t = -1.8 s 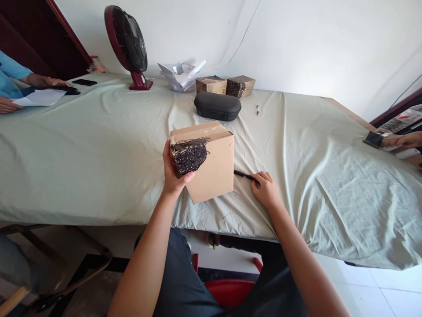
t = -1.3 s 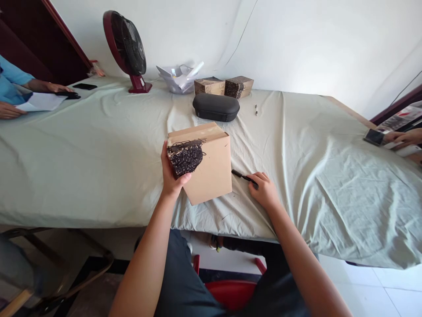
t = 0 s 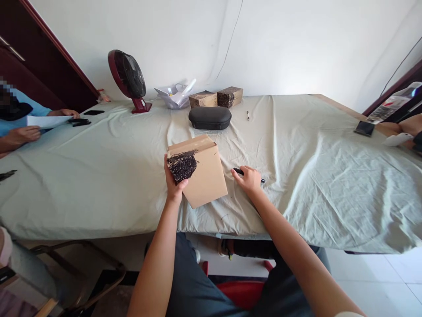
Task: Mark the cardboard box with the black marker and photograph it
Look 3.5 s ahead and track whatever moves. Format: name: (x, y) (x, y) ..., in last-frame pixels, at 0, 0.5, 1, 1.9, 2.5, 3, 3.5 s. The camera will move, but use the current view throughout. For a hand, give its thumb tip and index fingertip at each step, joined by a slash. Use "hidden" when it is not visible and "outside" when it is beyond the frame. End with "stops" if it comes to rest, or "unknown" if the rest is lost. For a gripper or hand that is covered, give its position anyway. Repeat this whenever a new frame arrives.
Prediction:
cardboard box with black scribbles: (198, 169) (199, 170) (213, 167) (219, 163) (224, 161) (229, 160) (216, 162)
black marker: (251, 176) (263, 181) (258, 185) stops
black smartphone: hidden hidden (178, 179) (179, 169) (200, 172) (198, 168) (167, 175)
left hand: (189, 180)/(166, 153) (188, 180)/(167, 154) (193, 166)/(190, 161) (197, 166)/(164, 140) (216, 173)/(192, 153) (213, 169)/(188, 146) (177, 169)/(165, 167)
right hand: (234, 170)/(240, 177) (239, 171)/(240, 169) (222, 190)/(225, 160) (222, 192)/(230, 156) unknown

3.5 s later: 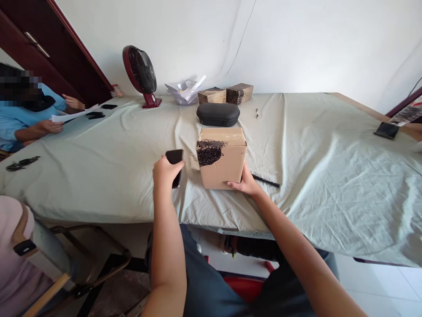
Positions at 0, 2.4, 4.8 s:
cardboard box with black scribbles: (222, 158) (233, 155) (228, 153)
left hand: (183, 162)/(172, 160) (209, 170)/(207, 158) (205, 167)/(194, 151)
right hand: (227, 187)/(236, 153) (248, 166)/(255, 143) unknown

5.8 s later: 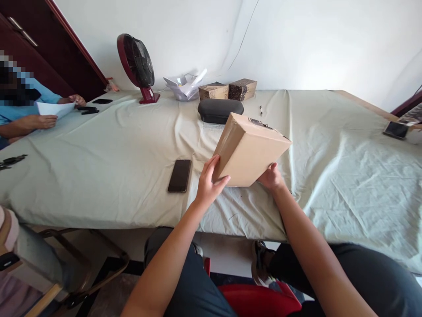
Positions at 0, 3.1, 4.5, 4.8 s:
cardboard box with black scribbles: (249, 151) (232, 149) (222, 156) (222, 155)
left hand: (228, 177)/(219, 155) (213, 174)/(210, 169) (209, 170)/(199, 158) (207, 167)/(200, 159)

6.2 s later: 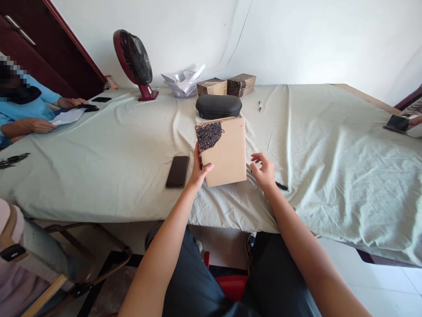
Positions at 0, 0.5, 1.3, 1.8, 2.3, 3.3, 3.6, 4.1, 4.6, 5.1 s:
cardboard box with black scribbles: (222, 151) (226, 153) (228, 156) (228, 155) (231, 158) (230, 164) (230, 164) (231, 164) (237, 159) (215, 150)
black marker: (278, 185) (269, 175) (266, 174) (258, 164) (277, 175) (242, 142) (235, 151) (256, 140) (293, 184) (269, 181)
left hand: (214, 164)/(201, 141) (215, 168)/(201, 143) (213, 168)/(197, 142) (212, 168)/(201, 142) (216, 177)/(201, 146) (221, 193)/(203, 155) (221, 193)/(203, 155) (221, 193)/(203, 154) (224, 189)/(207, 151) (214, 174)/(192, 146)
right hand: (251, 163)/(248, 158) (249, 163)/(245, 161) (246, 165)/(243, 159) (255, 162)/(250, 156) (273, 177)/(272, 160) (233, 151)/(231, 153) (227, 159)/(228, 158) (235, 139)/(244, 150) (294, 179)/(291, 171) (273, 185)/(268, 178)

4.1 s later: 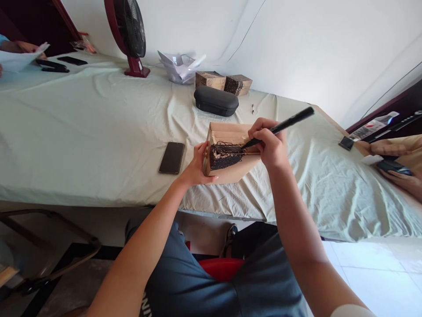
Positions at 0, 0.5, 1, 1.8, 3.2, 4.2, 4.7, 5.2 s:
cardboard box with black scribbles: (231, 154) (237, 150) (216, 140) (220, 141) (226, 144) (229, 147) (228, 145) (231, 147)
black marker: (278, 128) (281, 176) (258, 174) (252, 167) (255, 170) stops
black smartphone: (172, 158) (172, 158) (172, 158) (172, 158) (172, 158) (178, 158) (188, 133) (214, 135)
left hand: (217, 181)/(206, 141) (221, 177)/(210, 139) (213, 163)/(193, 133) (216, 161)/(197, 133) (217, 161)/(198, 131) (188, 155)/(170, 144) (202, 129)/(171, 105) (225, 132)/(205, 112)
right hand: (249, 128)/(254, 140) (281, 173)/(279, 166) (260, 179)/(256, 172) (246, 160)/(245, 159) (239, 166)/(243, 148) (230, 171)/(236, 147) (229, 170)/(237, 144) (229, 171)/(240, 143)

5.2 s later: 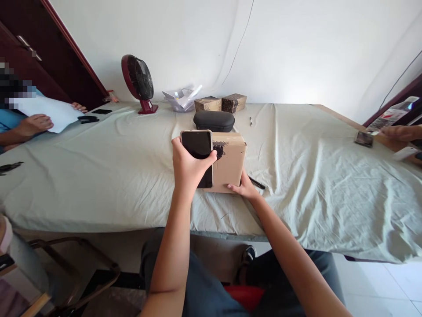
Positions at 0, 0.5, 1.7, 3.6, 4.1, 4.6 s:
black smartphone: (197, 158) (201, 160) (161, 184) (167, 178) stops
left hand: (212, 152)/(190, 140) (217, 154)/(194, 141) (173, 179)/(158, 172) (204, 175)/(209, 165) (194, 172)/(204, 168) (188, 159)/(191, 173)
right hand: (227, 187)/(236, 158) (227, 187)/(234, 160) (227, 186)/(234, 158) (250, 170)/(245, 153) (250, 164)/(241, 163) (256, 166)/(256, 172)

